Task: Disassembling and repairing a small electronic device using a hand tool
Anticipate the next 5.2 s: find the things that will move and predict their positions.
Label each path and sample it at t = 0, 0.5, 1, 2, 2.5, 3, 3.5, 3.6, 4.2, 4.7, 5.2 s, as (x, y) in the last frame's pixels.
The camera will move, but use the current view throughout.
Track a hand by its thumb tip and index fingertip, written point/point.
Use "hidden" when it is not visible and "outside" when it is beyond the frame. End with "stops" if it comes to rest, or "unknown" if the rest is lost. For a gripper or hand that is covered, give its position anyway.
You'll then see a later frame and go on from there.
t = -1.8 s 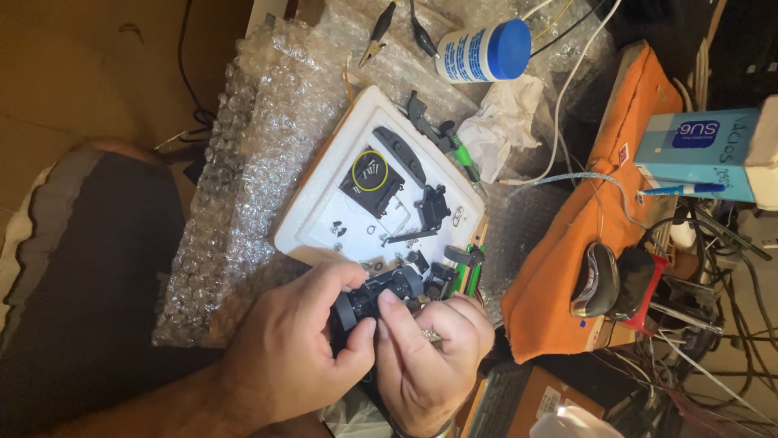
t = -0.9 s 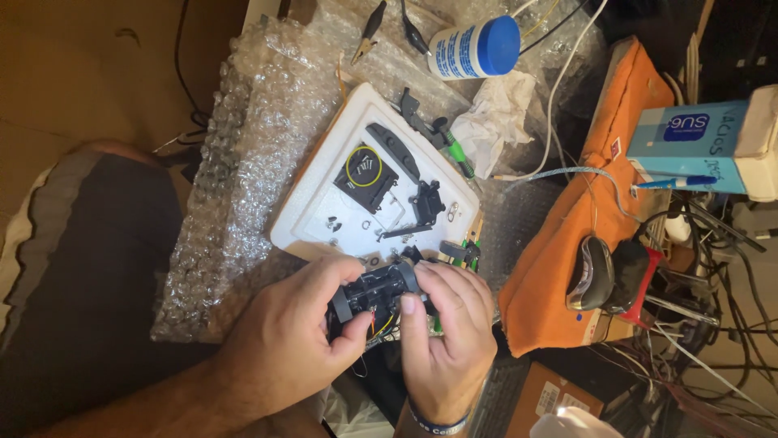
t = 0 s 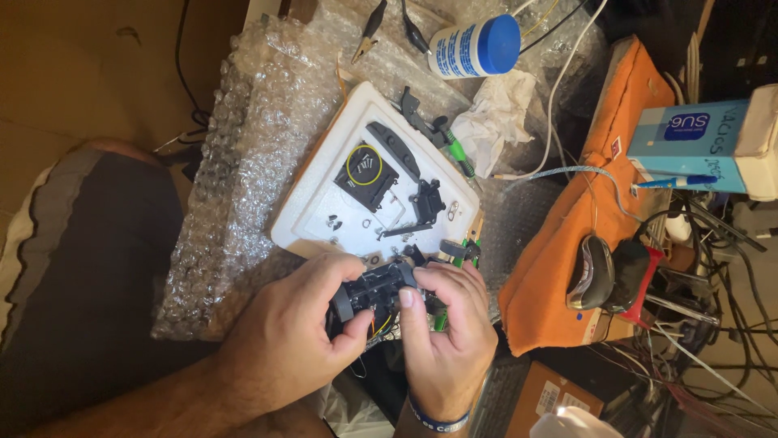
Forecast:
black toy car chassis with wheels and wires: (373, 294) (374, 294) (377, 294) (381, 310) (379, 310) (370, 308) (360, 306) (359, 304) (361, 307) (370, 296) (372, 298)
right hand: (408, 288)/(417, 277) (412, 285)/(414, 276) (417, 288)/(421, 273) (434, 306)/(439, 284) (432, 320)/(437, 301) (393, 301)/(389, 293) (382, 295)/(390, 287) (381, 293)/(392, 283) (382, 300)/(396, 292) (476, 233)/(475, 235) (464, 226)/(471, 214)

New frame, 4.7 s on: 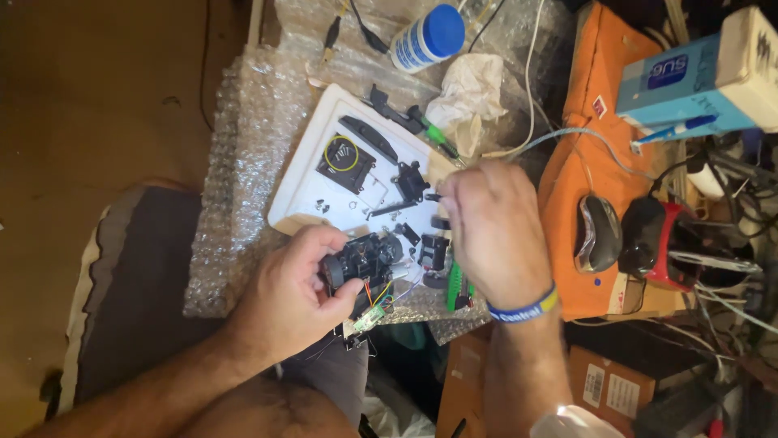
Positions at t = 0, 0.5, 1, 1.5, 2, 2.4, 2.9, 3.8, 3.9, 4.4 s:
black toy car chassis with wheels and wires: (362, 270) (365, 272) (366, 272) (362, 268) (360, 265) (361, 266) (364, 267) (377, 273) (379, 273) (384, 270)
left hand: (356, 289)/(344, 251) (356, 289)/(343, 248) (356, 287)/(345, 252) (353, 288)/(343, 249) (352, 289)/(343, 250) (352, 287)/(340, 248) (351, 285)/(342, 248) (371, 272)/(352, 245) (369, 270)/(355, 243) (371, 270)/(359, 247)
right hand: (445, 196)/(449, 200) (439, 195)/(445, 184) (388, 298)/(391, 282) (376, 289)/(367, 268) (369, 290)/(366, 264) (374, 296)/(368, 265) (378, 300)/(370, 269) (460, 323)/(458, 295) (456, 327)/(454, 299) (449, 314)/(451, 287)

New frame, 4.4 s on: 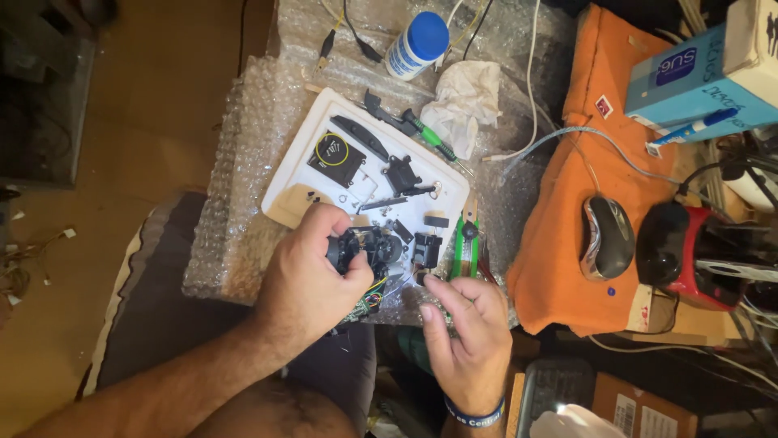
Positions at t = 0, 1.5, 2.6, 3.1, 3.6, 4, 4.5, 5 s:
black toy car chassis with wheels and wires: (368, 259) (363, 255) (360, 254) (360, 254) (374, 253) (373, 249) (360, 244) (361, 246)
right hand: (428, 303)/(432, 277) (371, 235)/(356, 238) (368, 231)/(362, 237) (372, 236)/(361, 238) (402, 228)/(394, 218) (412, 248)/(403, 230) (392, 265)/(377, 242) (387, 274)/(375, 239)

